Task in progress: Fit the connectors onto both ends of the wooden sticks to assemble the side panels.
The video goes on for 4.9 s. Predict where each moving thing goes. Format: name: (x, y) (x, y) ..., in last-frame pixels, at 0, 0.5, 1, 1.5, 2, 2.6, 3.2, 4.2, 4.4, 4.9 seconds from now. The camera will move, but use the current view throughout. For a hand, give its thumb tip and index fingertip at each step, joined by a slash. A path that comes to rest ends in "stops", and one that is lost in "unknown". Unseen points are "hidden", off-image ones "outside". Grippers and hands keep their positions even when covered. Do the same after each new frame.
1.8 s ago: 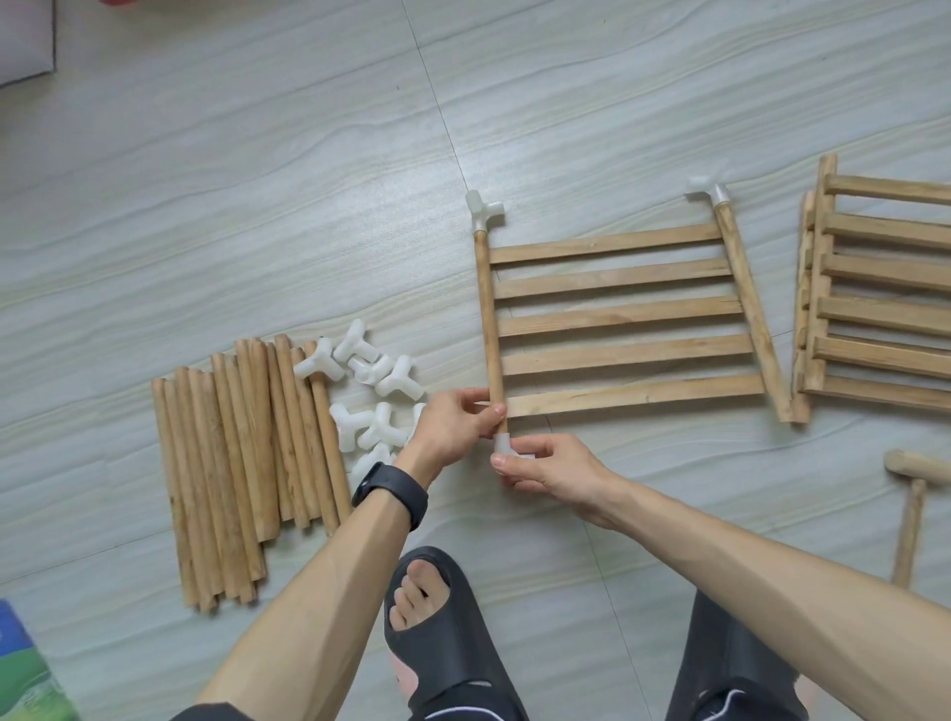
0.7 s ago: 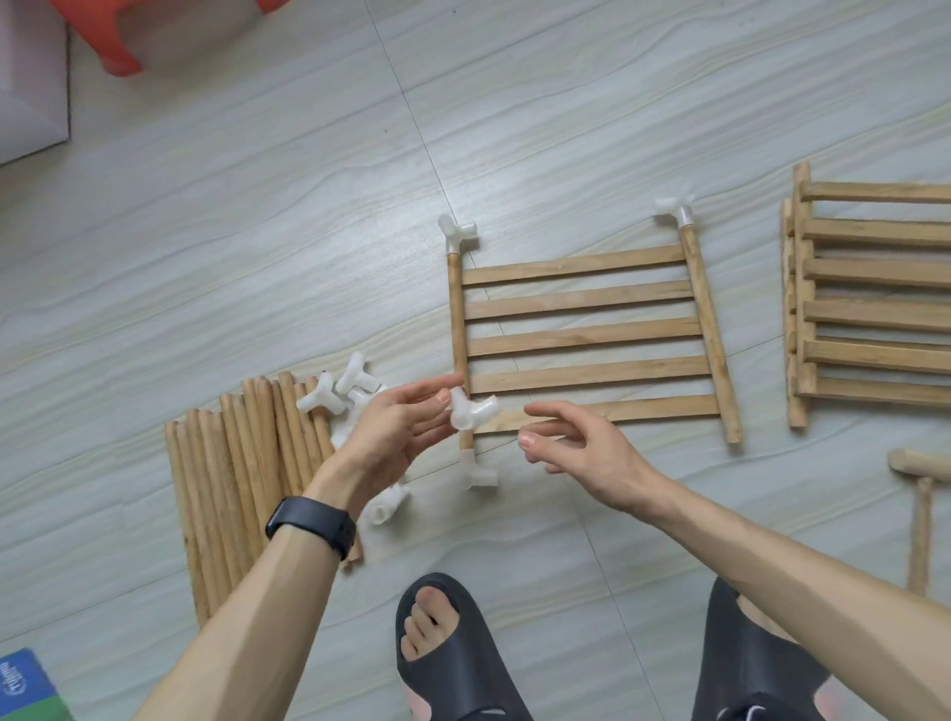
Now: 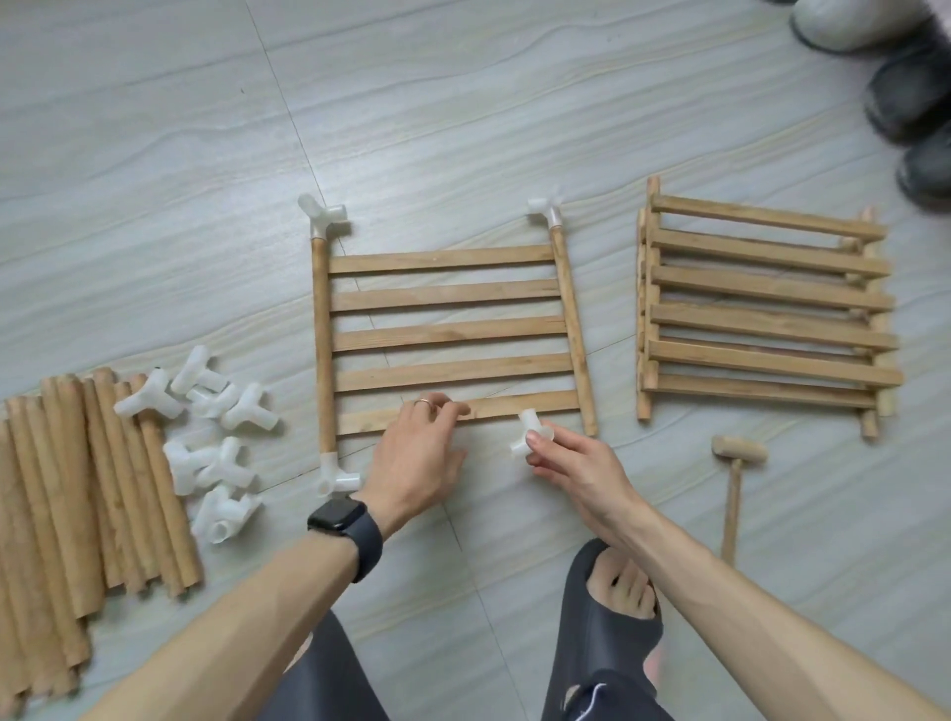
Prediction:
white plastic connector: (530, 433) (589, 460) (583, 442) (581, 448) (575, 459) (570, 469) (571, 450) stops
left hand: (461, 447)/(464, 408) (422, 415)/(445, 398) (404, 420)/(442, 391) (400, 427)/(439, 394) (403, 429)/(442, 392) (406, 428)/(445, 387) (306, 428)/(325, 393) outside outside outside
right hand: (524, 433)/(519, 443) (581, 460)/(592, 445) (578, 441)/(585, 430) (584, 444)/(585, 442) (578, 421)/(596, 436) (573, 436)/(594, 443) (579, 433)/(600, 431) (315, 478)/(309, 417) stops

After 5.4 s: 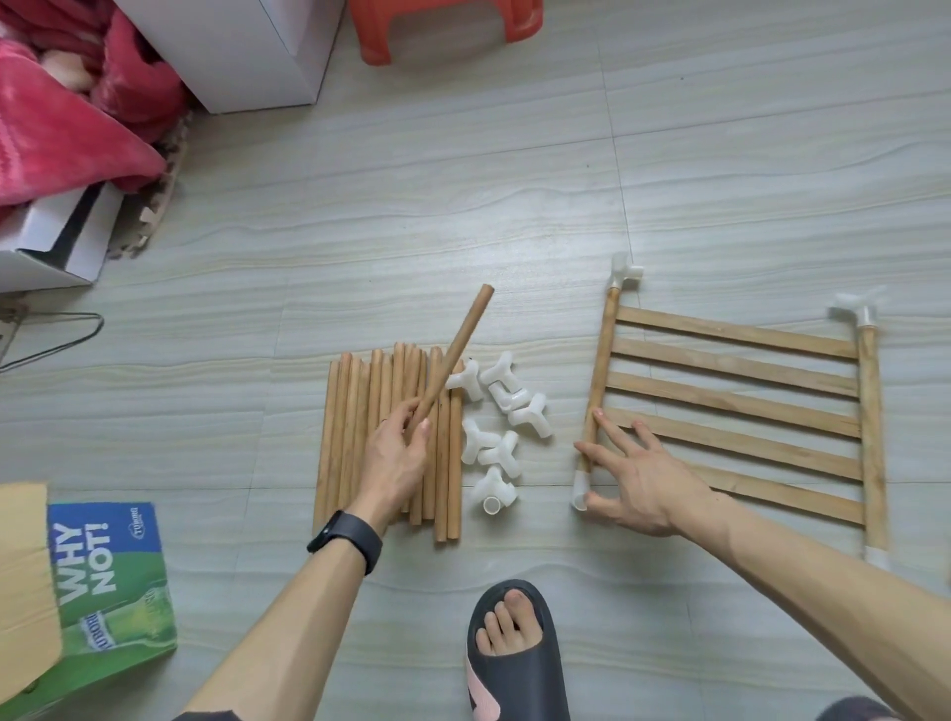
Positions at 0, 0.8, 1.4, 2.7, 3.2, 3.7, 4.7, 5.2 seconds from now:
white plastic connector: (580, 494) (580, 494) (591, 496) (618, 495) (618, 495) (618, 495) (611, 504) (608, 502)
round wooden stick: (437, 384) (750, 551) (703, 568) (573, 504) (533, 457) (550, 460) (561, 455) (561, 455)
left hand: (424, 418)/(424, 399) (586, 477)/(579, 462) (594, 489)/(572, 464) (615, 522)/(590, 502) (542, 448)/(530, 446) (549, 458)/(535, 432) (595, 506)/(599, 491) (592, 478)/(568, 480)
right hand: (579, 498)/(576, 439) (797, 542)/(772, 560) (743, 563)/(727, 574) (673, 534)/(679, 515) (711, 537)/(715, 466) (716, 539)/(716, 467) stops

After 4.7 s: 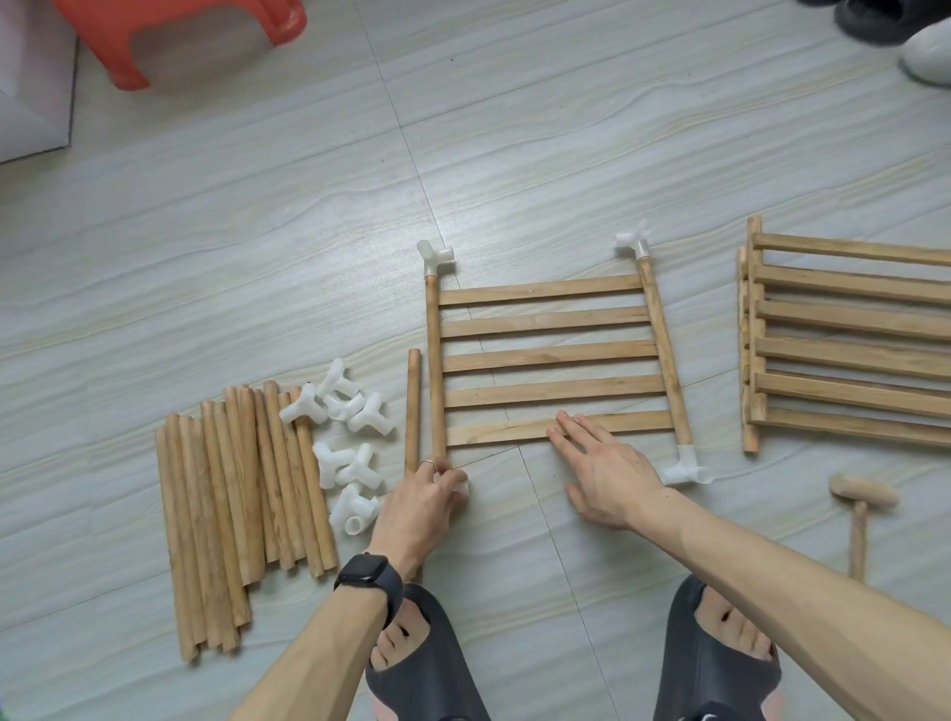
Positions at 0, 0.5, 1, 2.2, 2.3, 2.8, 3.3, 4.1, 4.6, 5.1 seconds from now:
round wooden stick: (412, 453) (412, 453) (412, 453) (413, 459) (411, 465) (426, 408) (566, 449) (602, 488) (600, 459) (599, 498)
left hand: (457, 488)/(462, 472) (446, 463)/(428, 472) (443, 461)/(426, 473) (417, 438)/(404, 459) (407, 455)/(393, 467) (439, 409)/(445, 429) (461, 428)/(472, 439) (444, 476)/(428, 470) stops
right hand: (569, 475)/(552, 415) (568, 478)/(553, 414) (568, 483)/(553, 416) (568, 485)/(551, 419) (568, 485)/(551, 419) (524, 512)/(533, 449) (649, 438)/(644, 446) (639, 470)/(620, 489) (631, 434)/(610, 453) (634, 484)/(615, 503)

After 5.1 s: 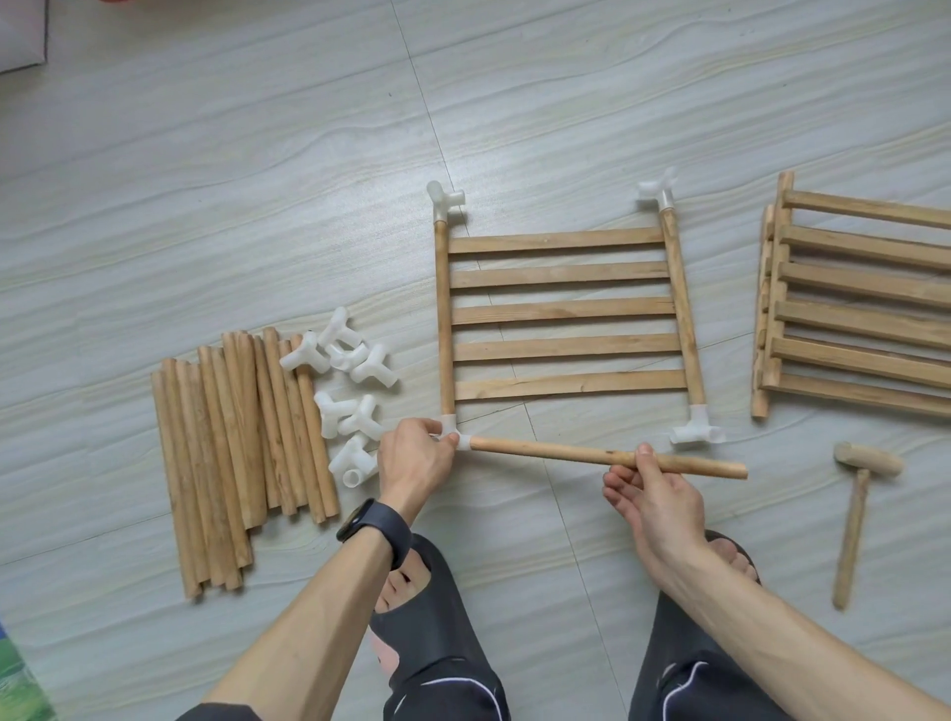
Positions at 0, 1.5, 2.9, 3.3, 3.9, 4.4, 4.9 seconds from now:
slatted wooden panel: (565, 311) (565, 311) (565, 311) (568, 284) (557, 285) (574, 274) (631, 214)
white plastic connector: (453, 434) (443, 351) stops
white plastic connector: (697, 430) (688, 449) (689, 440) (666, 440) (660, 443) (681, 422) (830, 315)
round wooden stick: (606, 456) (585, 446) (578, 404) (651, 381) stops
left hand: (449, 429)/(434, 426) (597, 455)/(608, 449) (608, 422)/(621, 408) (621, 390)/(628, 355) (612, 371)/(635, 359) (624, 360)/(652, 350) (722, 280)/(740, 250)
right hand: (641, 444)/(620, 462) (671, 452)/(671, 457) (679, 413)/(672, 439) (662, 415)/(668, 434) (659, 428)/(651, 444) (675, 407)/(663, 417) (824, 262)/(765, 281)

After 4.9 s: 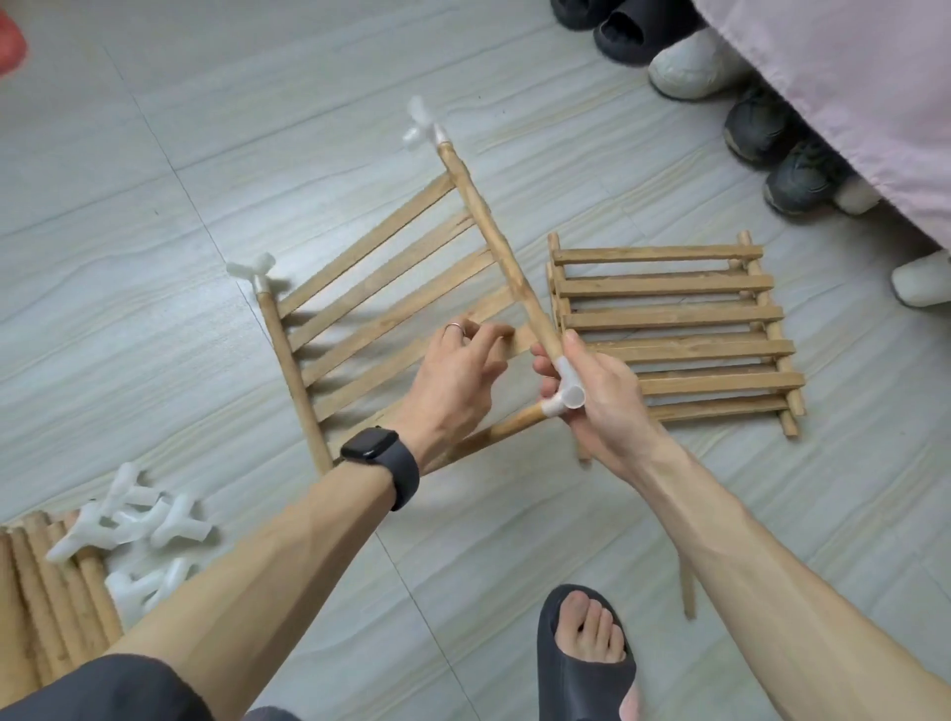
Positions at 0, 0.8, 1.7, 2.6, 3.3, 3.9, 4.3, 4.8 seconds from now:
slatted wooden panel: (398, 315) (116, 419) (203, 411) (352, 451) (309, 380) (303, 393) (306, 392) (311, 383)
white plastic connector: (566, 391) (485, 492) (529, 559) (578, 502) (482, 464) stops
round wooden stick: (453, 450) (453, 450) (453, 450) (453, 450) (392, 495) (407, 489) (419, 485) (435, 475)
left hand: (499, 357)/(508, 326) (472, 325)/(482, 355) (520, 340)/(518, 364) (497, 528)/(460, 400) (371, 503)/(365, 437) (384, 498)/(372, 450) (346, 496)/(344, 454) (391, 498)/(369, 449)
right hand: (565, 333)/(528, 355) (506, 346)/(437, 383) (536, 349)/(491, 407) (583, 370)/(555, 421) (441, 479)/(434, 407) (478, 470)/(456, 430) (482, 471)/(465, 431) (493, 450)/(464, 397)

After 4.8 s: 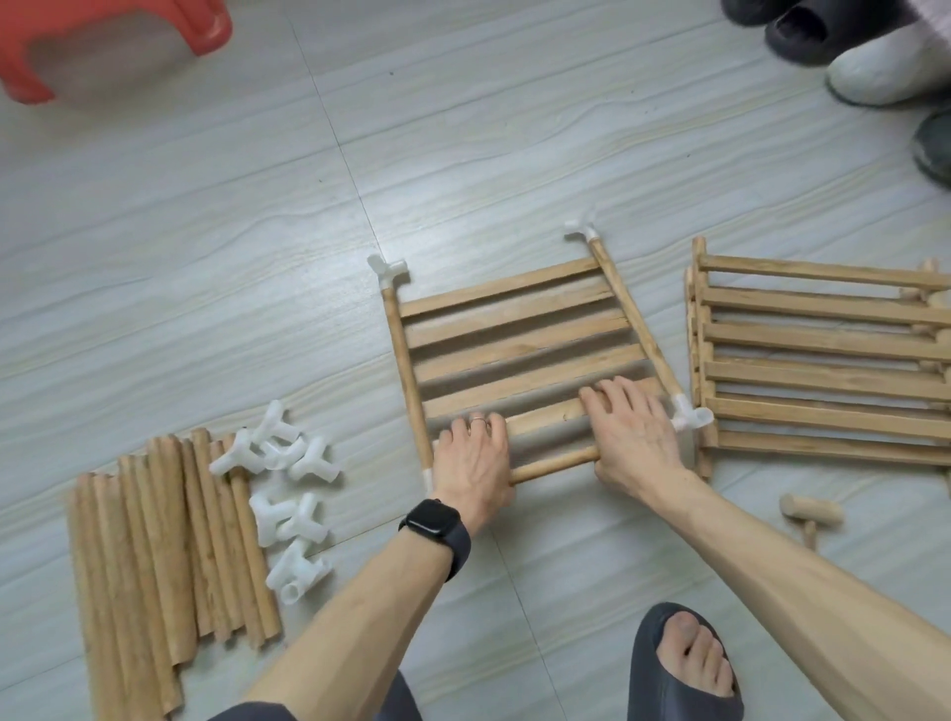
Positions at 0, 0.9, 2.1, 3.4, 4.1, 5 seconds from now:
slatted wooden panel: (520, 348) (529, 454) (510, 495) (514, 377) (488, 391) (488, 391)
round wooden stick: (553, 464) (543, 597) (488, 274) stops
round wooden stick: hidden (83, 622) (62, 612) (310, 475) (461, 548) (530, 539)
left hand: (504, 478)/(487, 427) (414, 453)/(399, 411) (91, 619)/(75, 631) (327, 467)/(325, 466) (477, 537)/(480, 537) (373, 483)/(377, 477)
right hand: (610, 450)/(587, 393) (531, 580)/(543, 573) (474, 506)/(474, 437) (534, 375)/(543, 379) (453, 504)/(458, 519) (492, 522)/(505, 531)

